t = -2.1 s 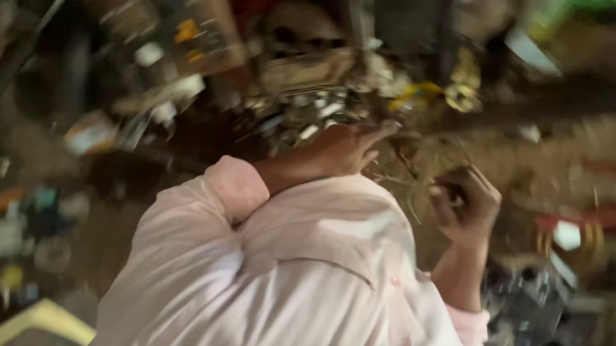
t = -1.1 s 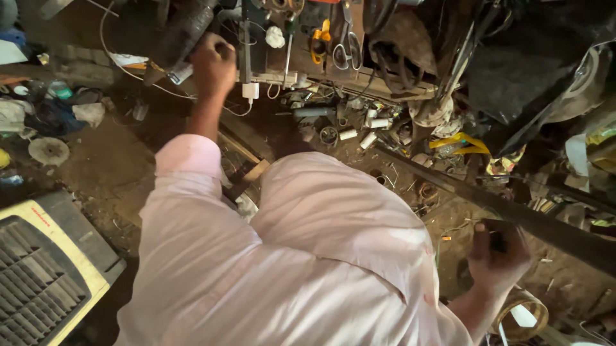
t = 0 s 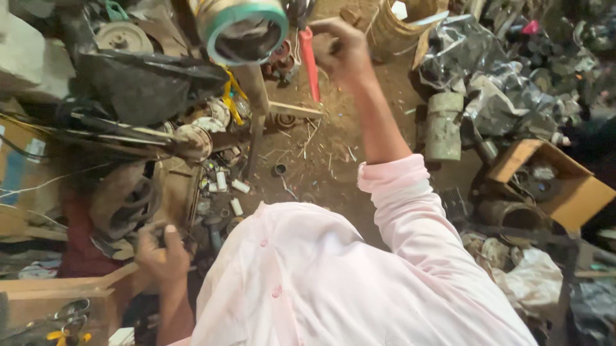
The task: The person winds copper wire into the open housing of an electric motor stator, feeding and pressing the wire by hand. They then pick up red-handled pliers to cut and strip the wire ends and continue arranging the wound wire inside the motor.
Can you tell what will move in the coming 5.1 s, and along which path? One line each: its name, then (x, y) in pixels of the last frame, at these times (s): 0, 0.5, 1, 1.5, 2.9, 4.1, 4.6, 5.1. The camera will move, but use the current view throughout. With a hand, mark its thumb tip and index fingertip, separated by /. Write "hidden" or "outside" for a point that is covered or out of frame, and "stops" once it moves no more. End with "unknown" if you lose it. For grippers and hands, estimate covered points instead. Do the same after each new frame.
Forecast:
looped white wire: hidden hidden (285, 156) (308, 175) (293, 46) (289, 99) (290, 147) (311, 93)
thin green plastic strip: hidden hidden hidden (290, 154) (279, 44) (289, 90) (307, 156) (292, 104)
left hand: (169, 228)/(166, 224) (197, 199)/(190, 193) (259, 131)/(263, 134) (267, 127)/(261, 147) (226, 121)/(212, 124) (209, 73)/(239, 50) (222, 108)/(230, 104) (176, 121)/(187, 100)
right hand: (310, 52)/(310, 26) outside (289, 171)/(292, 152) (290, 182)/(292, 165) (293, 44)/(290, 38) (281, 110)/(286, 96) (306, 156)/(305, 157) (286, 77)/(284, 70)

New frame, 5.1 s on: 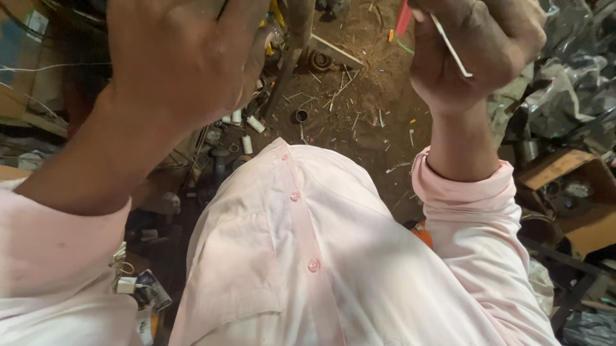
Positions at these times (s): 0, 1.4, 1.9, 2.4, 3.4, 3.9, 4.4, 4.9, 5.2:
looped white wire: (443, 37) (410, 16) (375, 12) outside outside outside outside stops
thin green plastic strip: (404, 46) (377, 12) outside outside outside outside (406, 109) (307, 116) (340, 103)
right hand: outside outside outside outside outside outside (415, 133)/(409, 114) (336, 143)/(337, 120) (361, 117)/(368, 108)

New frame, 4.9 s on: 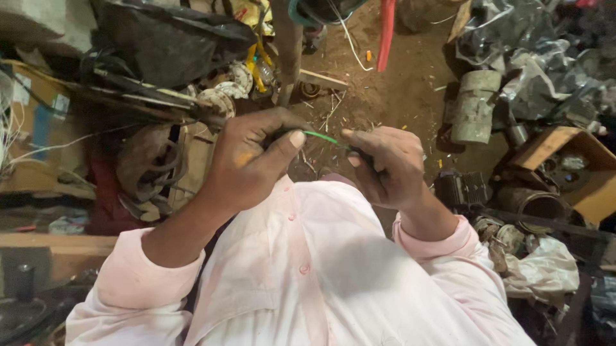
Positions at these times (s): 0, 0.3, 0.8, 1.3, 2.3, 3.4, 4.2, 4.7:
looped white wire: (348, 38) (348, 38) (348, 38) (341, 28) (341, 37) (341, 37) (329, 29) (334, 24)
thin green plastic strip: (325, 137) (349, 123) (370, 89) (402, 42) (406, 18) (381, 67) (373, 13) outside
left hand: (302, 140)/(305, 141) (315, 123)/(318, 123) (327, 77)/(321, 86) (340, 32)/(337, 45) (335, 36)/(327, 43) (349, 58)/(332, 68) (332, 45)/(325, 73) (336, 50)/(338, 62)
right hand: (350, 154)/(349, 136) (366, 131)/(371, 124) (383, 95)/(391, 94) (419, 44)/(429, 41) (417, 27)/(430, 20) (393, 67)/(400, 65) (383, 24)/(392, 16) outside

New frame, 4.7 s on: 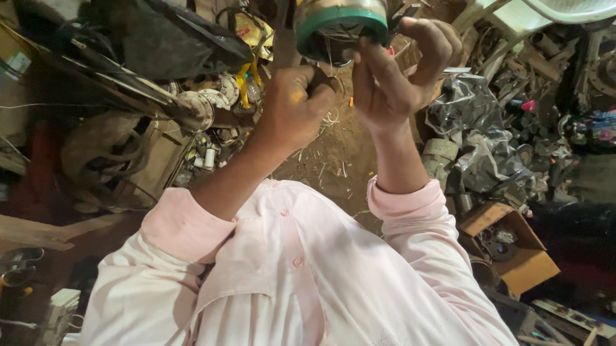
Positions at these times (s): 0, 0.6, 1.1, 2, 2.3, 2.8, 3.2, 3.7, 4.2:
looped white wire: (330, 65) (341, 89) (345, 112) (332, 99) (328, 121) (343, 100) (331, 112) (334, 156) (373, 96)
thin green plastic strip: (354, 46) hidden hidden hidden hidden hidden hidden (330, 84) (330, 84)
left hand: (326, 87)/(326, 99) (339, 89)/(330, 104) (335, 81)/(343, 52) (320, 64)/(317, 76) (330, 94)/(321, 103) (338, 80)/(342, 97) (335, 107)/(333, 126) (336, 177)/(328, 190) (282, 80)/(273, 67)
right hand: (358, 50)/(364, 44) (360, 37)/(367, 42) (355, 40)/(370, 38) (363, 43)/(363, 39) (359, 47)/(354, 34) (359, 41)/(352, 30) unknown

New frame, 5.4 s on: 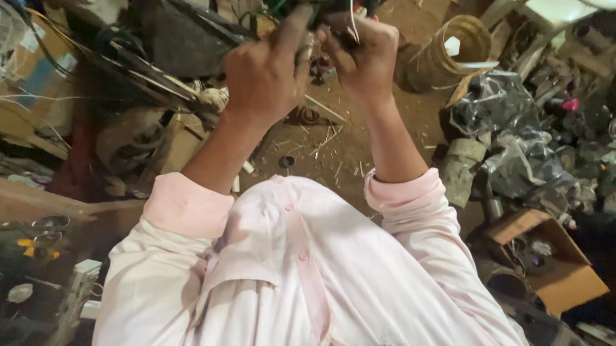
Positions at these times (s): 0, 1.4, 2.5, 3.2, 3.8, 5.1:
looped white wire: (353, 24) (336, 69) (426, 73) (349, 145) (462, 82) hidden
left hand: (304, 53)/(302, 11) (302, 60)/(278, 21) (303, 95)/(289, 71) (313, 103)/(302, 118) (263, 38)/(264, 20) unknown
right hand: (328, 33)/(329, 32) (339, 30)/outside (384, 62)/(384, 45) (350, 159)/(354, 144) (394, 79)/(394, 69) unknown

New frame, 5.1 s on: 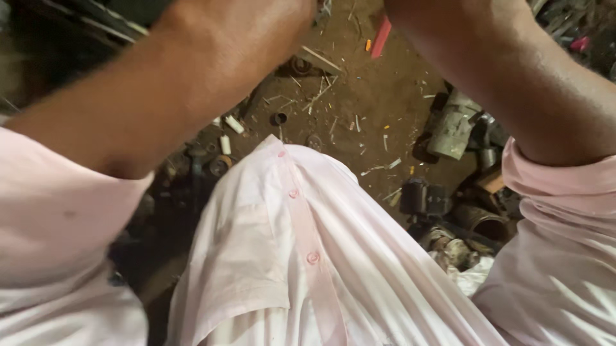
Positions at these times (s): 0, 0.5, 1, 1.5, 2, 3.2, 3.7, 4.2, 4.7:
looped white wire: hidden hidden hidden (442, 122) (408, 149) (421, 66) (417, 66) (409, 40) outside

